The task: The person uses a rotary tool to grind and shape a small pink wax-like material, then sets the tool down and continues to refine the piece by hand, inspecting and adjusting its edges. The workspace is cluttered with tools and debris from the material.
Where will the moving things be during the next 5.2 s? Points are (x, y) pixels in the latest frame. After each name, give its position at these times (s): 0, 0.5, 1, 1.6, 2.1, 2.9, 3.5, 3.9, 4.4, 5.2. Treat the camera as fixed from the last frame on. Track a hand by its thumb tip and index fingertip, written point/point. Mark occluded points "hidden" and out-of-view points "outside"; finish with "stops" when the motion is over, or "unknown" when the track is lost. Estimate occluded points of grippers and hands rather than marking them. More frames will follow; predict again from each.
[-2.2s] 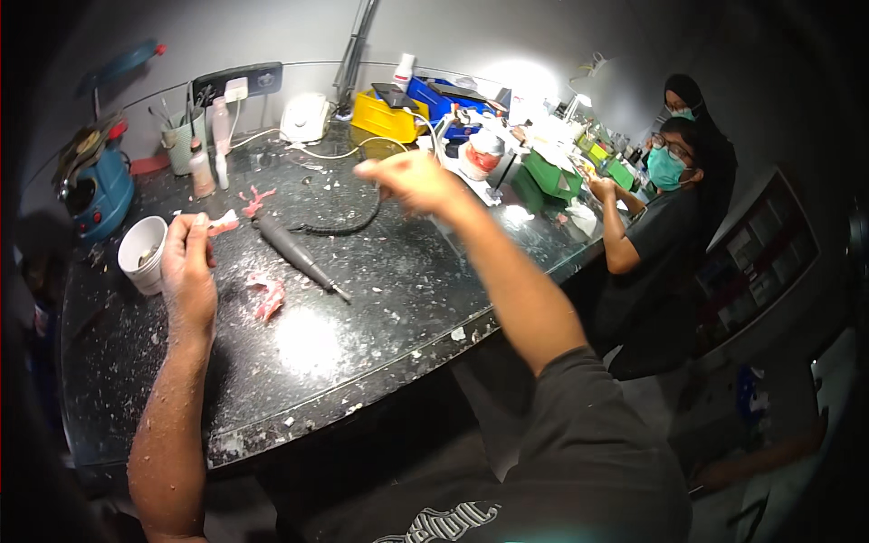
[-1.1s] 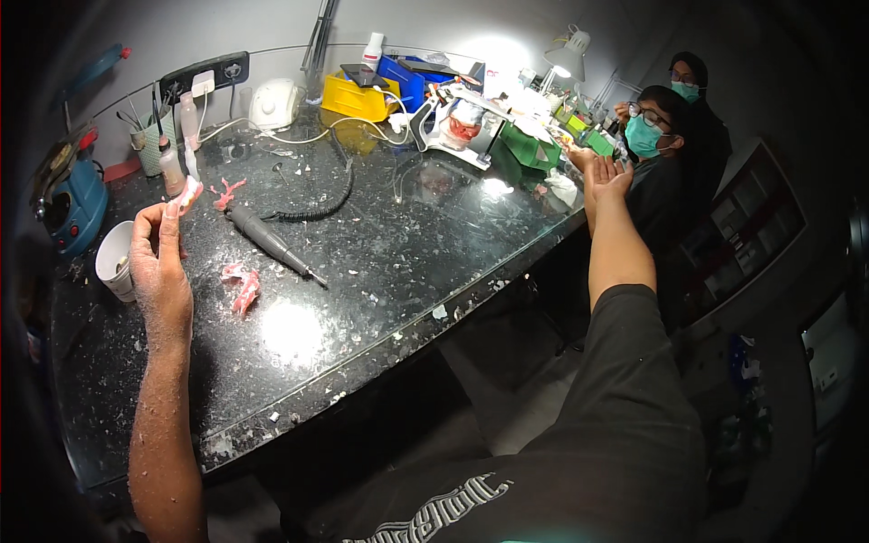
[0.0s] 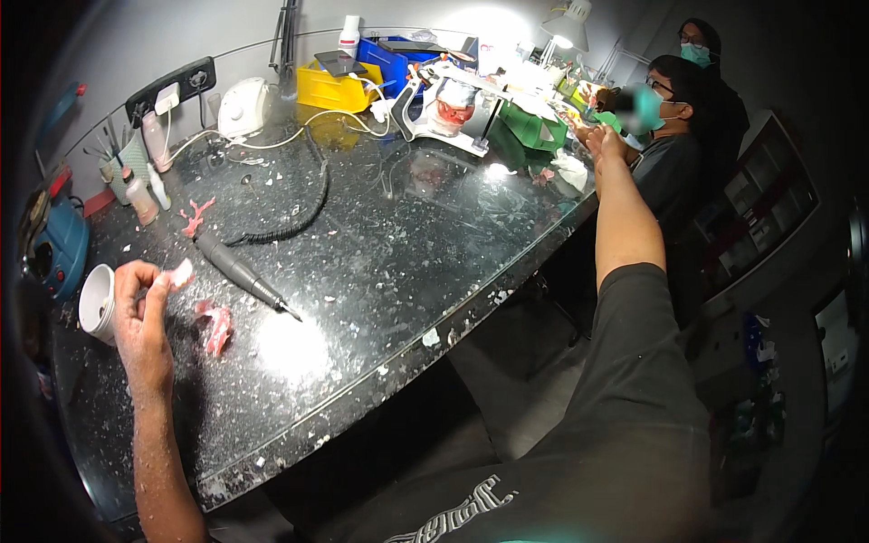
small pink partial denture piece: (181, 276) (175, 289) (187, 308) (221, 304) (221, 304) (221, 304) hidden hidden hidden hidden
pink denture plate with wire clasps: hidden hidden (581, 103) (224, 251) (225, 269) (224, 276) (229, 278) (238, 298) (225, 292) (221, 275)
left hand: (157, 279)/(156, 283) (156, 293)/(150, 299) (171, 302)/(165, 308) (190, 281)/(200, 267) (207, 314)/(207, 290) (200, 298)/(204, 287) (223, 315)/(212, 292) (240, 331)/(219, 298) (229, 318)/(210, 290) (216, 305)/(205, 272)
right hand: (605, 122)/(597, 125) (583, 110)/(596, 112) (597, 101)/(594, 103) (247, 231)/(234, 233) (249, 273)/(225, 245) (248, 274)/(234, 260) (244, 269)/(226, 254) (249, 284)/(231, 259) (247, 299)/(232, 284) (247, 266)/(239, 263)

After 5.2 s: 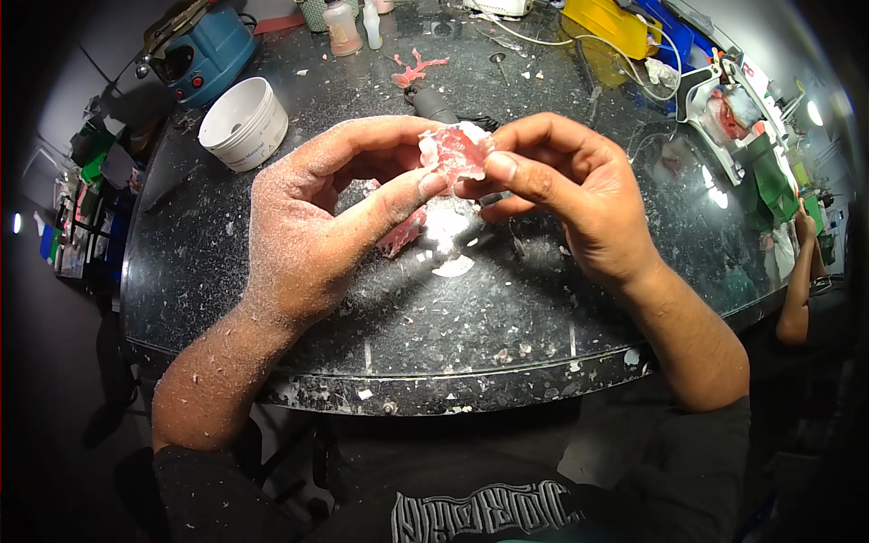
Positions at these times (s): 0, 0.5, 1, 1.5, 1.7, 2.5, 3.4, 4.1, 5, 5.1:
pink denture plate with wire clasps: (456, 152) (457, 169) (462, 172) (465, 172) (465, 172) (451, 147) (454, 163) (460, 169) (459, 154) (460, 155)
left hand: (430, 187)/(429, 135) (418, 183)/(433, 133) (435, 190)/(437, 143) (434, 191)/(438, 152) (436, 191)/(438, 154) (417, 170)/(437, 141) (429, 190)/(433, 148) (418, 167)/(434, 154) (422, 167)/(423, 153) (422, 167)/(422, 153)
right hand: (508, 161)/(489, 149) (496, 189)/(478, 157) (495, 197)/(484, 162) (495, 196)/(485, 162) (495, 197)/(485, 163) (499, 174)/(499, 123) (491, 184)/(495, 149) (499, 172)/(495, 148) (510, 162)/(493, 127) unknown

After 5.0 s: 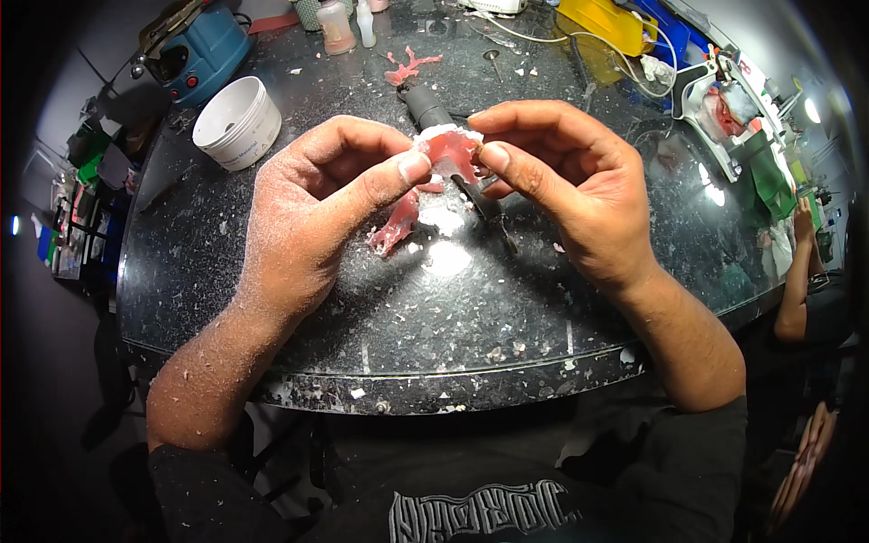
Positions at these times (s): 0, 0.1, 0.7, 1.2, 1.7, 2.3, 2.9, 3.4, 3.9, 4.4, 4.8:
pink denture plate with wire clasps: (449, 151) (451, 151) (438, 140) (430, 141) (411, 108) (407, 108) (411, 107) (424, 127) (424, 122) (420, 122) (429, 123)
left hand: (413, 163)/(414, 149) (412, 164)/(413, 150) (405, 159)/(403, 149) (396, 145)/(402, 149) (366, 119)/(382, 122) (361, 117)/(381, 115) (373, 119)/(384, 118) (379, 128)/(397, 139) (370, 129)/(399, 128) (372, 128)/(398, 122) (386, 143)/(399, 121)

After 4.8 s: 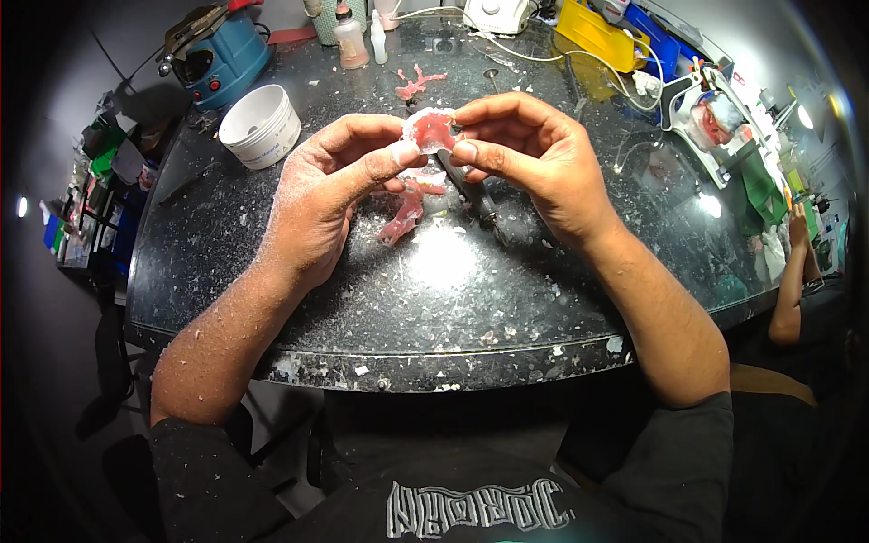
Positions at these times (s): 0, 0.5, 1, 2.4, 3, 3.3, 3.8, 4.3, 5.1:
pink denture plate with wire clasps: (433, 132) (434, 134) (434, 135) (428, 131) (429, 131) (429, 131) (429, 132) (428, 132) (402, 116)
left hand: (397, 147)/(408, 129) (401, 151)/(410, 133) (401, 148)/(411, 126) (396, 137)/(409, 107) (397, 140)/(407, 107) (396, 140)/(408, 109) (394, 134)/(409, 115) (395, 137)/(410, 115) (397, 141)/(393, 114)

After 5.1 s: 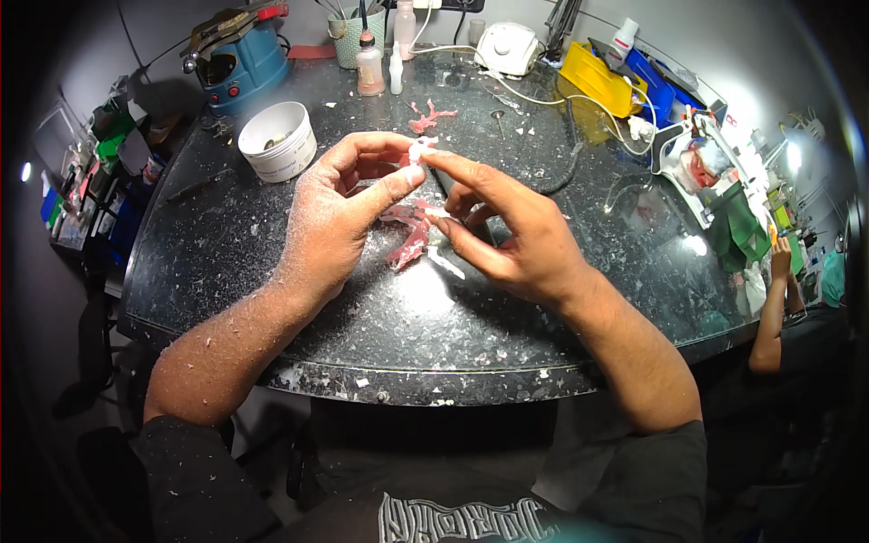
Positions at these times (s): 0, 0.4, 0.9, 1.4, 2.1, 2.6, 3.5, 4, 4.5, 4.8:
pink denture plate with wire clasps: (422, 152) (432, 157) (430, 155) (444, 164) stops
left hand: (416, 175)/(413, 149) (418, 173)/(419, 150) (409, 168)/(415, 148) (424, 177)/(430, 143) (423, 179)/(431, 143) (423, 176)/(424, 135) (417, 178)/(428, 142) stops
right hand: (453, 228)/(443, 144) (454, 225)/(453, 131) (457, 219)/(462, 127) (472, 194)/(473, 145) (475, 194)/(473, 141) (473, 193)/(480, 133) (475, 191)/(475, 147) (471, 198)/(470, 132) (476, 190)/(469, 140) (476, 188)/(473, 139)

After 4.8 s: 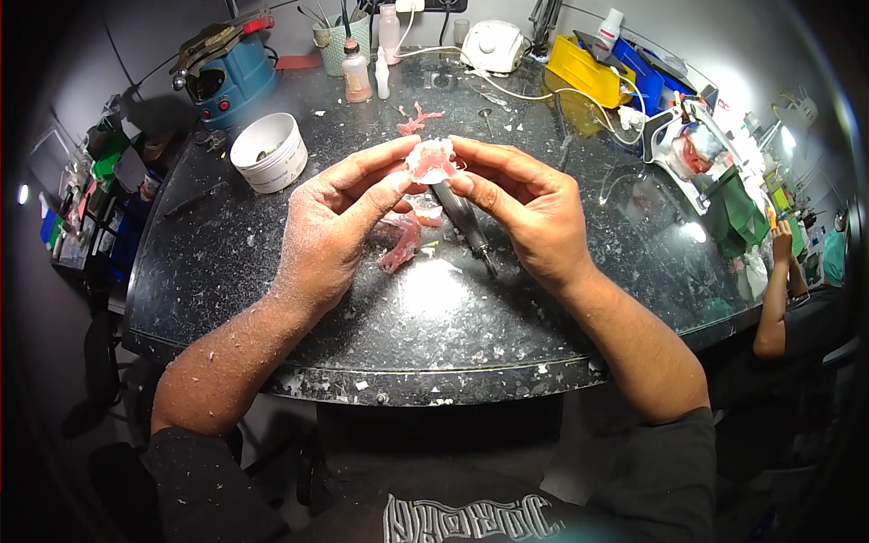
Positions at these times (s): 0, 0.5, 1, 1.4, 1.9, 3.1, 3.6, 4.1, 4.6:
pink denture plate with wire clasps: (432, 162) (432, 161) (430, 167) (435, 165) (405, 173) (417, 197) stops
left hand: (407, 182)/(414, 142) (406, 181)/(409, 149) (404, 187)/(405, 152) (412, 191)/(421, 154) (402, 172)/(423, 140) (405, 187)/(428, 177) stops
right hand: (463, 187)/(457, 138) (466, 189)/(465, 154) (466, 194)/(462, 155) (464, 191)/(468, 157) (449, 257)/(481, 257) (439, 290)/(482, 288) stops

